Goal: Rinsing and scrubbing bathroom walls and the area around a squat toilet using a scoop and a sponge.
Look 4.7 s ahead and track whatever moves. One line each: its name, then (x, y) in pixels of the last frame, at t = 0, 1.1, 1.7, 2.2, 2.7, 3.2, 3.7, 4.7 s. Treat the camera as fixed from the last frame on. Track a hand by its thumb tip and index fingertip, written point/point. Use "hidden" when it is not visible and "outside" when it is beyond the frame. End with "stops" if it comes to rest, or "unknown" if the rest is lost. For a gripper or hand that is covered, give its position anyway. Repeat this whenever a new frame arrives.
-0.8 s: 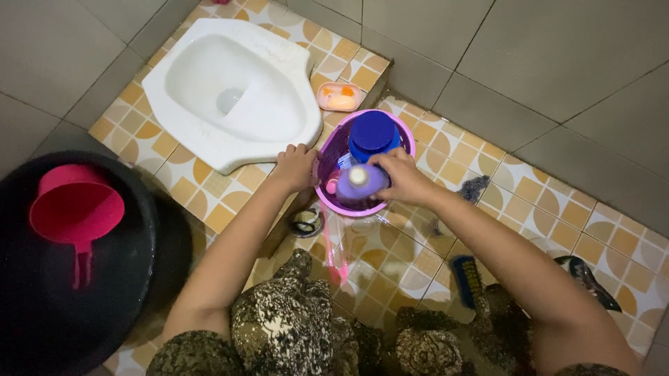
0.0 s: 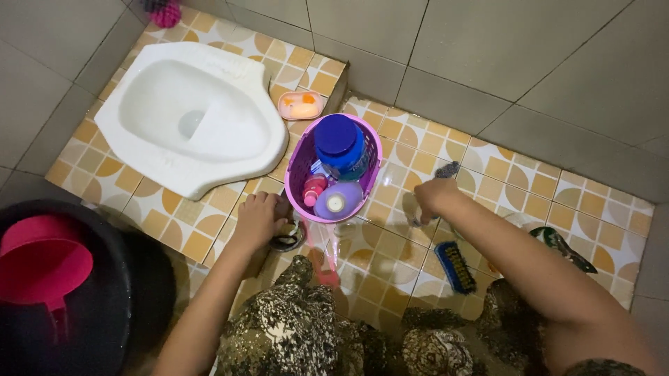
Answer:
small white bottle with blue cap: (414, 210) (317, 155) (291, 167) (294, 172) (297, 172) stops
pink soap dish with soap: (300, 106) (300, 106) (300, 106) (300, 106) (300, 106) (300, 106) (303, 107) (332, 116)
left hand: (284, 222)/(277, 203) (326, 171)/(322, 139) (305, 179)/(301, 159) (305, 182)/(305, 171) (300, 168)/(301, 159) (299, 128)/(301, 124) (305, 120)/(302, 122) (331, 131)/(325, 131)
right hand: (423, 225)/(422, 202) (327, 166)/(321, 133) (311, 172)/(299, 154) (311, 173)/(307, 174) (345, 141)/(336, 137) (440, 113)/(439, 110) (397, 129)/(396, 126) (357, 115)/(357, 104)

